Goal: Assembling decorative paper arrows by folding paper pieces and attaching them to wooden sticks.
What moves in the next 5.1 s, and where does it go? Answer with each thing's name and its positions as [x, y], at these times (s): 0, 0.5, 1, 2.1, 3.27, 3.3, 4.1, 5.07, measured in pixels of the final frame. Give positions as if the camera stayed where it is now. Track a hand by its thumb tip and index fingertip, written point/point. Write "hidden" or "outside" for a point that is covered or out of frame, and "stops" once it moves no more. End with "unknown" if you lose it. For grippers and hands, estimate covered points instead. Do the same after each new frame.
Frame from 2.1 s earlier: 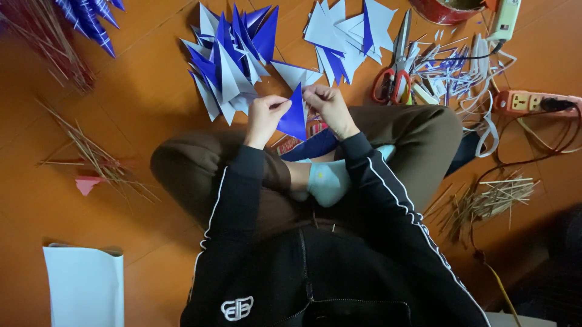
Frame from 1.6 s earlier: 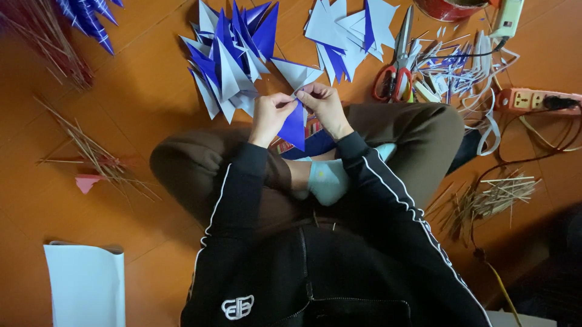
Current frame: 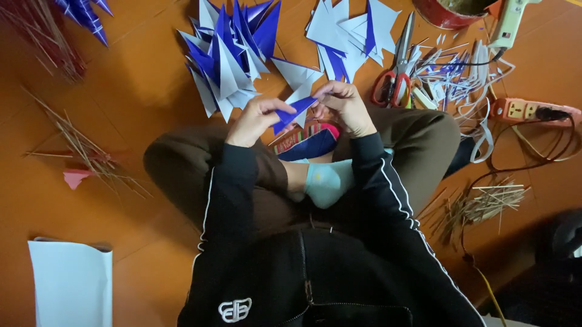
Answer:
blue and white folded paper triangle: [293, 113] [293, 123] [296, 113] [290, 109] [302, 108] [302, 107] [280, 89] [254, 77]
left hand: [285, 112]/[292, 109] [299, 115]/[299, 126] [301, 107]/[301, 118] [294, 105]/[294, 122] [298, 109]/[294, 106] [297, 109]/[294, 106] [279, 82]/[280, 82] [244, 81]/[244, 76]
right hand: [318, 98]/[315, 95] [311, 101]/[301, 103] [300, 95]/[302, 99] [298, 90]/[298, 95] [323, 76]/[325, 81] [328, 74]/[329, 78] [291, 105]/[292, 101] [310, 90]/[303, 91]

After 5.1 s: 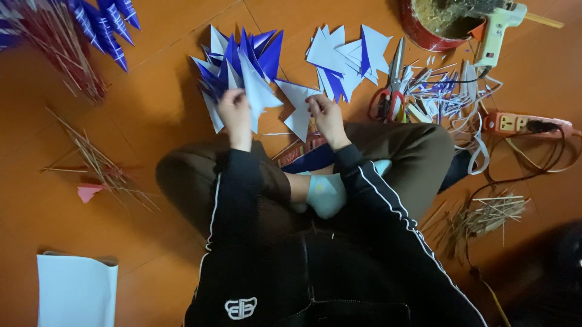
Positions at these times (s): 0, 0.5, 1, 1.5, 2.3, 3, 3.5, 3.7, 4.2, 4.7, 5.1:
blue and white folded paper triangle: [256, 93] [246, 79] stops
blue and white folded paper triangle: [299, 121] [302, 125] [299, 120] [298, 120] [308, 114] [298, 103] [288, 100] [290, 102] [297, 120] [293, 132] [294, 132]
left hand: [247, 96]/[248, 92] [243, 308]/[254, 302] outside outside [303, 298]/[320, 285] [281, 105]/[282, 105] [279, 104]/[275, 117] [278, 108]/[279, 113] [272, 119]/[284, 117] [298, 122]/[298, 117] [299, 120]/[300, 117]
right hand: [309, 102]/[303, 104] [306, 113]/[313, 112] [300, 114]/[300, 112] [298, 112]/[305, 116] [295, 107]/[300, 110] [300, 108]/[300, 100] [312, 98]/[313, 96] [315, 100]/[315, 96] [320, 103]/[319, 104] [314, 112]/[306, 116] [312, 112]/[304, 114]

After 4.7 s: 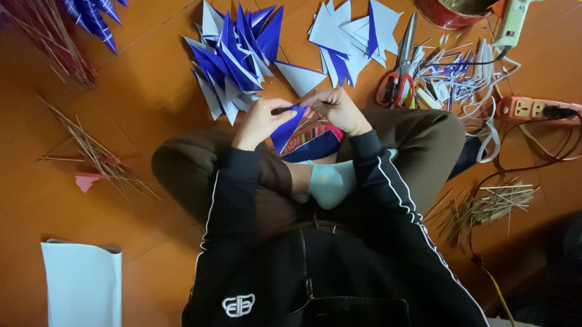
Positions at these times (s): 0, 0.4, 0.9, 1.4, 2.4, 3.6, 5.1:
blue and white folded paper triangle: [286, 126] [288, 126] [288, 126] [290, 122] [294, 122] [307, 102] [297, 124]
left hand: [294, 114]/[294, 108] [296, 112]/[297, 108] [292, 106]/[296, 108] [291, 102]/[295, 103] [293, 101]/[296, 107] [286, 109]/[294, 81] [298, 104]/[300, 103]
right hand: [312, 103]/[303, 107] [310, 103]/[301, 106] [311, 101]/[300, 102] [300, 92]/[302, 97] [297, 96]/[304, 102] [319, 78]/[325, 86] [305, 86]/[310, 98]

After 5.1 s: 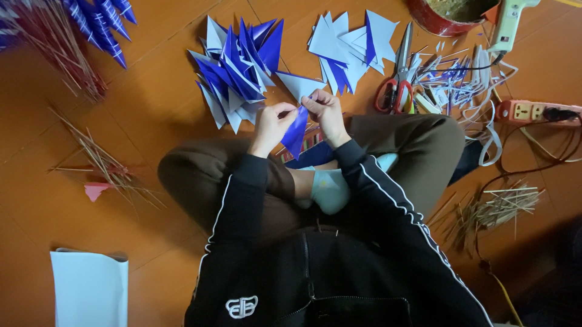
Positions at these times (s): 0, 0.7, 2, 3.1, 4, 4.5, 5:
blue and white folded paper triangle: [296, 132] [308, 112] [290, 138] [295, 128] [295, 127] [307, 112] [291, 113]
left hand: [296, 112]/[298, 111] [289, 114]/[292, 113] [302, 123]/[303, 126] [302, 114]/[300, 130] [299, 112]/[297, 117] [297, 119]/[298, 121] [290, 109]/[290, 109]
right hand: [303, 95]/[307, 106] [318, 84]/[326, 95] [310, 117]/[302, 117] [304, 98]/[305, 100] [297, 103]/[304, 110] [318, 82]/[323, 92] [321, 87]/[325, 89]

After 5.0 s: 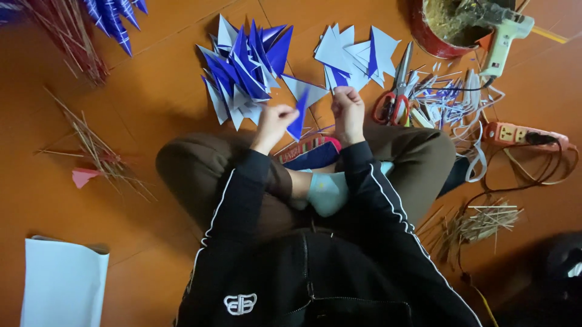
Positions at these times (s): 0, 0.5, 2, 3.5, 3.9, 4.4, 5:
blue and white folded paper triangle: [298, 116] [283, 103] [243, 72] [250, 59] stops
blue and white folded paper triangle: [305, 90] [305, 90] [305, 90] [306, 105] [303, 115] [302, 118] [299, 110]
left hand: [296, 112]/[296, 112] [284, 93]/[276, 89] [229, 81]/[223, 74] [295, 94]/[298, 96] [298, 96]/[303, 96] [301, 98]/[302, 97] [282, 100]/[286, 102]
right hand: [329, 95]/[333, 97] [293, 119]/[294, 102] [269, 77]/[268, 61] [300, 117]/[294, 104] [297, 116]/[300, 112] [298, 116]/[306, 112] [306, 115]/[307, 107]

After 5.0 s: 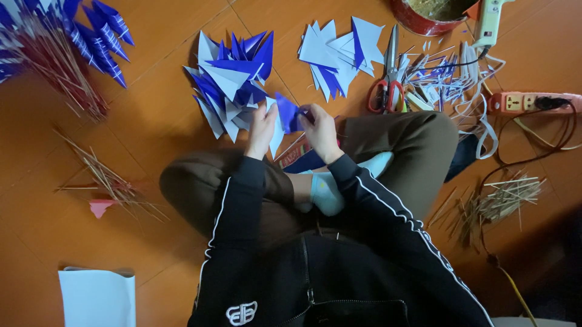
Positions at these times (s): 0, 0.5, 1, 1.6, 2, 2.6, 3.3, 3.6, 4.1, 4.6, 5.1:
blue and white folded paper triangle: [287, 115] [285, 117] [280, 123] [286, 121] [288, 125] [300, 117] [291, 122] [291, 124] [295, 137] [294, 138] [304, 122]
left hand: [274, 107]/[279, 108] [274, 103]/[279, 105] [276, 101]/[284, 102] [282, 105]/[286, 102] [282, 109]/[285, 103] [286, 112]/[287, 105] [287, 111]/[284, 110] [288, 113]/[284, 111] [294, 122]/[293, 119] [294, 120]/[293, 117] [283, 119]/[284, 117]
right hand: [299, 117]/[299, 109] [293, 120]/[298, 119] [283, 133]/[279, 126] [285, 128]/[286, 127] [283, 125]/[290, 126] [302, 112]/[304, 89] [292, 118]/[291, 97] [290, 120]/[289, 100] [293, 113]/[295, 115] [298, 112]/[299, 113] [321, 92]/[323, 101]

